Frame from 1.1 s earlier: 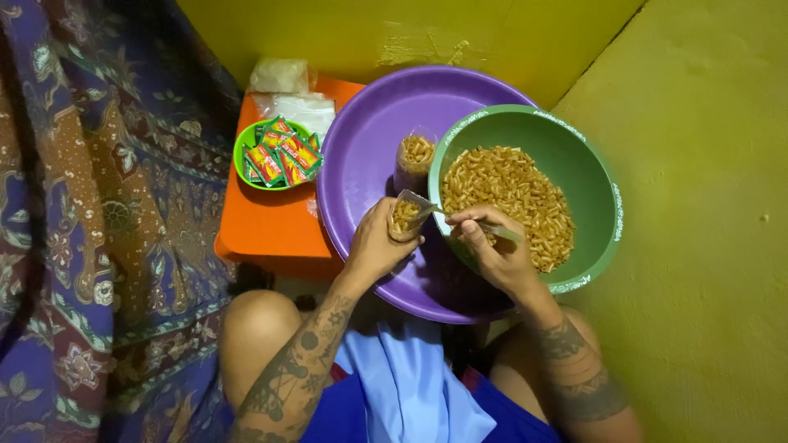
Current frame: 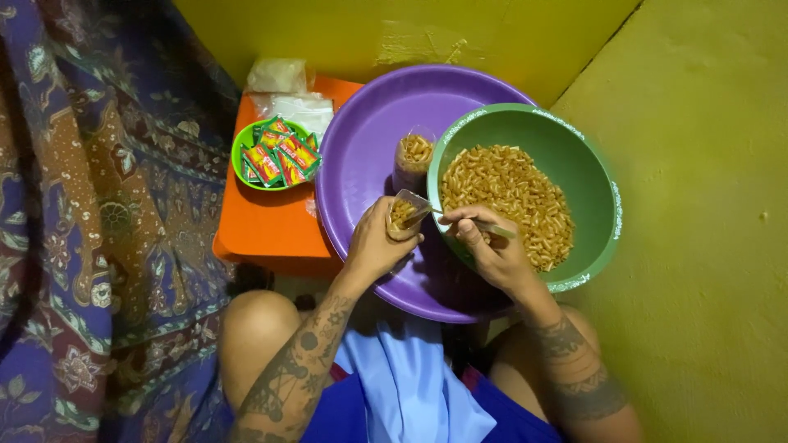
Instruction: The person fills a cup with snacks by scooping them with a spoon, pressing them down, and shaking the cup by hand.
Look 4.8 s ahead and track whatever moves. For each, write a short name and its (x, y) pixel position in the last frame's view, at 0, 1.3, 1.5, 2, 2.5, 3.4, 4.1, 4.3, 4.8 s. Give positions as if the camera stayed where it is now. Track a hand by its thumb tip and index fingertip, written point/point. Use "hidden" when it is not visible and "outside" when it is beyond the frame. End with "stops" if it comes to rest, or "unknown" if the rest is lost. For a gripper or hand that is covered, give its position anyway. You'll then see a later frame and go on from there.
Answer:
metal spoon: (456, 218) (520, 191) (524, 191) (513, 193) (461, 213) (456, 230) (453, 230) (462, 230) (466, 230)
left hand: (420, 241)/(403, 207) (418, 248)/(405, 199) (418, 246)/(408, 205) (422, 251)/(409, 217) (426, 250)/(410, 210) (425, 248)/(408, 209) (419, 244)/(414, 205) (417, 245)/(414, 204) (412, 261)/(411, 196)
right hand: (457, 219)/(445, 215) (525, 180)/(511, 205) (541, 176)/(521, 185) (531, 178)/(510, 185) (465, 209)/(451, 205) (455, 229)/(444, 229) (443, 226)/(430, 225) (452, 228)/(436, 224) (454, 227)/(437, 223)

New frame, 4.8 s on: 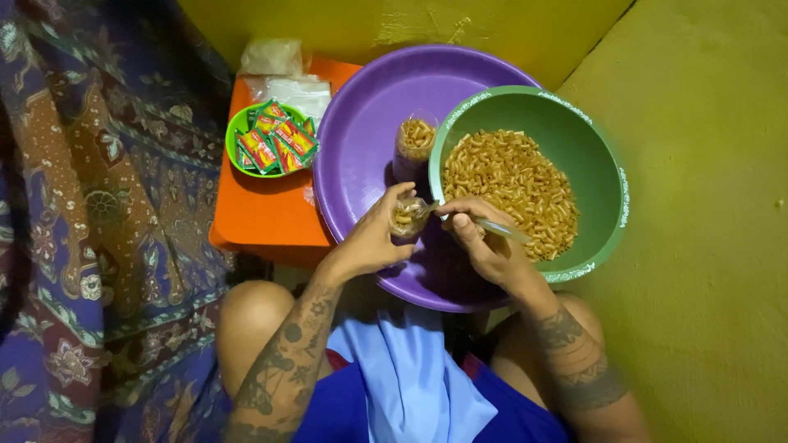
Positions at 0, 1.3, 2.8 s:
metal spoon: (468, 219) (484, 217) (459, 215)
left hand: (413, 251)/(412, 185) (415, 230)/(406, 199) (414, 246)/(408, 191)
right hand: (455, 216)/(439, 212) (467, 200)/(448, 190) (440, 220)/(438, 210)

